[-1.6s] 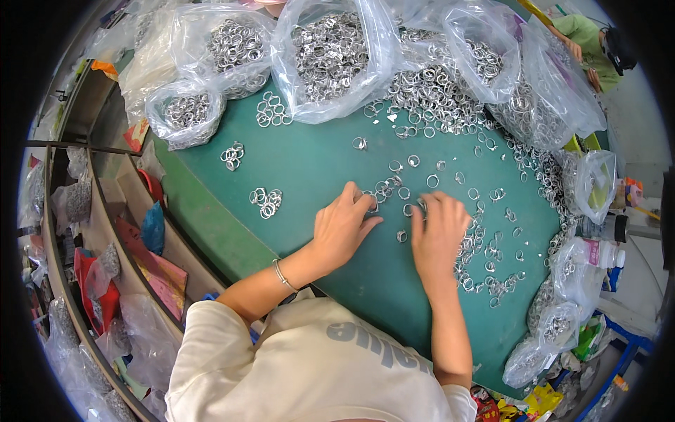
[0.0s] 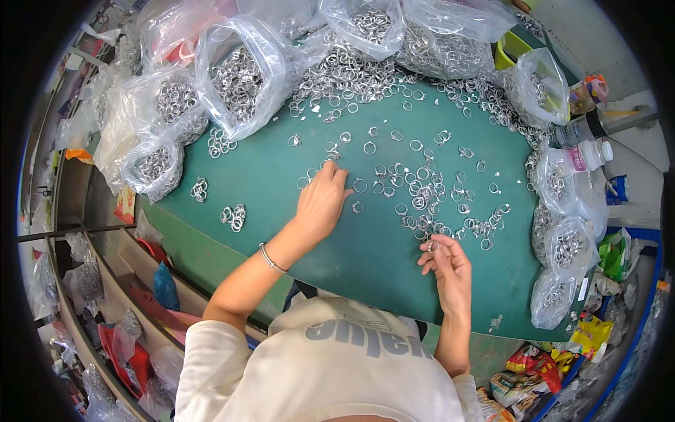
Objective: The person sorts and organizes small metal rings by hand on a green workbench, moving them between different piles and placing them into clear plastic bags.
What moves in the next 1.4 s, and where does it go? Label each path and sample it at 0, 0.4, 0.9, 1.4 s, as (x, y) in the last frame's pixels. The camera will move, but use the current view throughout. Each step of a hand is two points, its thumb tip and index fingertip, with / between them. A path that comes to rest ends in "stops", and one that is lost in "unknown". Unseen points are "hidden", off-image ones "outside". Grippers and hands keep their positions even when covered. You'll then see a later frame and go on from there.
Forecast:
silver metal ring: (433, 247) (430, 257) (430, 267) (430, 277)
left hand: (343, 186)/(345, 177) (335, 187)/(330, 179) (365, 227)/(371, 218) (414, 232)/(421, 218)
right hand: (433, 250)/(430, 236) (425, 263)/(428, 248) (438, 271)/(440, 257) (439, 234)/(444, 221)

